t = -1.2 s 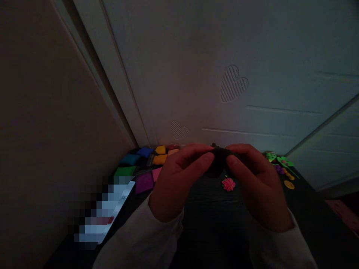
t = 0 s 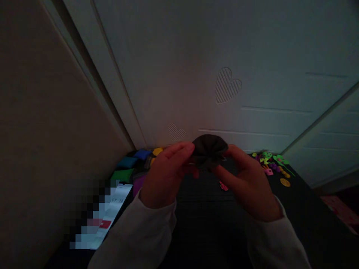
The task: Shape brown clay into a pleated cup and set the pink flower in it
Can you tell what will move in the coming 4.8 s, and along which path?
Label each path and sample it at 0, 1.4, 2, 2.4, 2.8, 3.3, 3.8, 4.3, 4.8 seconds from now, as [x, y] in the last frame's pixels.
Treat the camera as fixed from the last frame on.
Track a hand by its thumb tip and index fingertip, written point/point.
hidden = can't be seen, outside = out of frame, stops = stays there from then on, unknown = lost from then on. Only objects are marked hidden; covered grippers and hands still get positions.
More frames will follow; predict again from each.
dark brown pleated clay piece: [210, 151] [208, 146] [203, 143] [203, 145] [204, 148] [204, 147] [206, 149] [201, 145] [198, 142]
left hand: [195, 144]/[201, 148] [210, 158]/[209, 148] [207, 155]/[208, 147] [206, 155]/[205, 145] [205, 158]/[205, 146] [204, 160]/[204, 148] [202, 162]/[205, 153] [204, 154]/[204, 145] [196, 146]/[205, 144]
right hand: [211, 166]/[209, 153] [215, 156]/[212, 151] [213, 159]/[207, 151] [213, 159]/[206, 150] [211, 159]/[204, 149] [212, 159]/[204, 149] [212, 160]/[204, 151] [212, 162]/[204, 155] [209, 170]/[204, 149]

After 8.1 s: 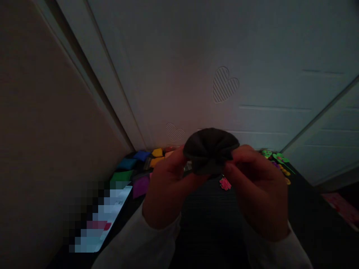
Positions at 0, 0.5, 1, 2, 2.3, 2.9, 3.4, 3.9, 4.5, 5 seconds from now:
left hand: [213, 166]/[210, 143] [213, 165]/[215, 156] [213, 164]/[214, 152] [211, 159]/[213, 150] [209, 156]/[213, 153] [211, 157]/[212, 150] [212, 159]/[216, 151] [212, 161]/[216, 156] [214, 162]/[214, 157] [211, 157]/[220, 158]
right hand: [222, 167]/[226, 167] [220, 166]/[224, 166] [222, 163]/[223, 164] [222, 175]/[216, 155] [219, 179]/[215, 158] [222, 180]/[215, 159] [224, 181]/[216, 159] [229, 183]/[215, 161] [222, 170]/[240, 159] [221, 194]/[213, 167]

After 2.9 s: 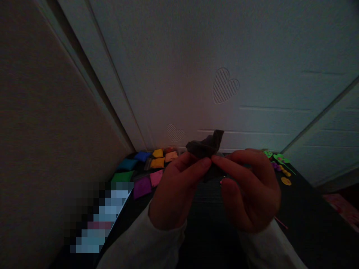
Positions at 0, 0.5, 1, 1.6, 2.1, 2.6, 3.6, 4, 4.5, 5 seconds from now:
dark brown pleated clay piece: [209, 151] [210, 153] [210, 153] [214, 153] [211, 153] [210, 153] [222, 159] [222, 160] [223, 160] [231, 172]
left hand: [211, 158]/[213, 151] [212, 160]/[216, 152] [213, 162]/[216, 157] [214, 163]/[215, 158] [212, 158]/[221, 159] [203, 157]/[211, 154] [222, 169]/[224, 162] [222, 172]/[223, 151] [219, 175]/[225, 157] [214, 185]/[222, 160]
right hand: [222, 181]/[215, 160] [225, 182]/[216, 160] [229, 184]/[216, 162] [223, 170]/[241, 160] [221, 195]/[213, 168] [227, 197]/[221, 176] [240, 175]/[242, 166] [239, 172]/[239, 167] [240, 174]/[242, 166] [284, 175]/[253, 152]

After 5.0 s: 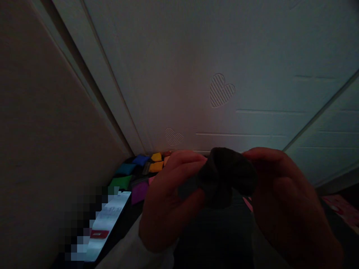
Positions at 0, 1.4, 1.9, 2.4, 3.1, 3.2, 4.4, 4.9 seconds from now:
dark brown pleated clay piece: [225, 176] [233, 194] [213, 172] [218, 183] [223, 189] [225, 191] [226, 197] [217, 183]
left hand: [210, 188]/[217, 163] [227, 207]/[228, 182] [206, 185]/[204, 159] [203, 187]/[206, 161] [205, 192]/[210, 167] [207, 193]/[211, 171] [221, 207]/[223, 182] [207, 189]/[208, 178]
right hand: [273, 178]/[246, 156] [252, 185]/[255, 185] [248, 170]/[243, 169] [248, 180]/[246, 171] [244, 180]/[242, 174] [253, 180]/[244, 173] [231, 205]/[236, 180] [241, 183]/[239, 158]

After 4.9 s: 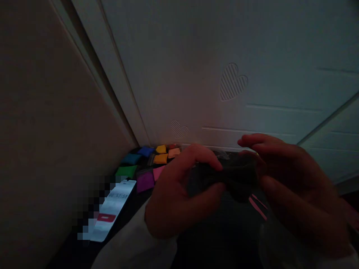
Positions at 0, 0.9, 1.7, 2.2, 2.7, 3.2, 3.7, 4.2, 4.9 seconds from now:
dark brown pleated clay piece: [231, 177] [228, 166] [233, 162] [208, 140] [186, 131] [183, 159] [202, 187] [203, 192] [201, 189]
left hand: [218, 183]/[222, 171] [215, 179]/[227, 164] [218, 179]/[235, 179] [198, 149]/[195, 141] [182, 136]/[187, 135] [182, 163]/[188, 162] [197, 182]/[198, 176] [200, 200]/[199, 188] [202, 199]/[199, 191]
right hand: [258, 179]/[258, 152] [264, 182]/[263, 154] [252, 174]/[262, 145] [256, 164]/[260, 141] [263, 160]/[264, 143] [242, 179]/[237, 169] [218, 181]/[218, 172] [214, 184]/[213, 179] [208, 187]/[207, 180]

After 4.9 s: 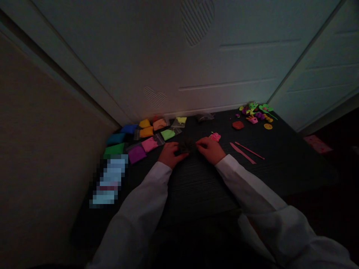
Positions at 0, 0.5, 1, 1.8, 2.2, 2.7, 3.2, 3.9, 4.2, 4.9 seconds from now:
dark brown pleated clay piece: [187, 148] [187, 148] [187, 148] [188, 147] [188, 148] [188, 149] [189, 149] [196, 143] [202, 145] [193, 143]
left hand: [189, 156]/[186, 150] [188, 156]/[185, 149] [186, 155]/[186, 151] [187, 154]/[186, 152] [186, 155]/[187, 152] [180, 153]/[182, 150] [177, 146]/[177, 142] [179, 145]/[179, 144] [181, 151]/[183, 149] [188, 153]/[188, 148]
right hand: [193, 145]/[193, 140] [190, 152]/[190, 147] unknown

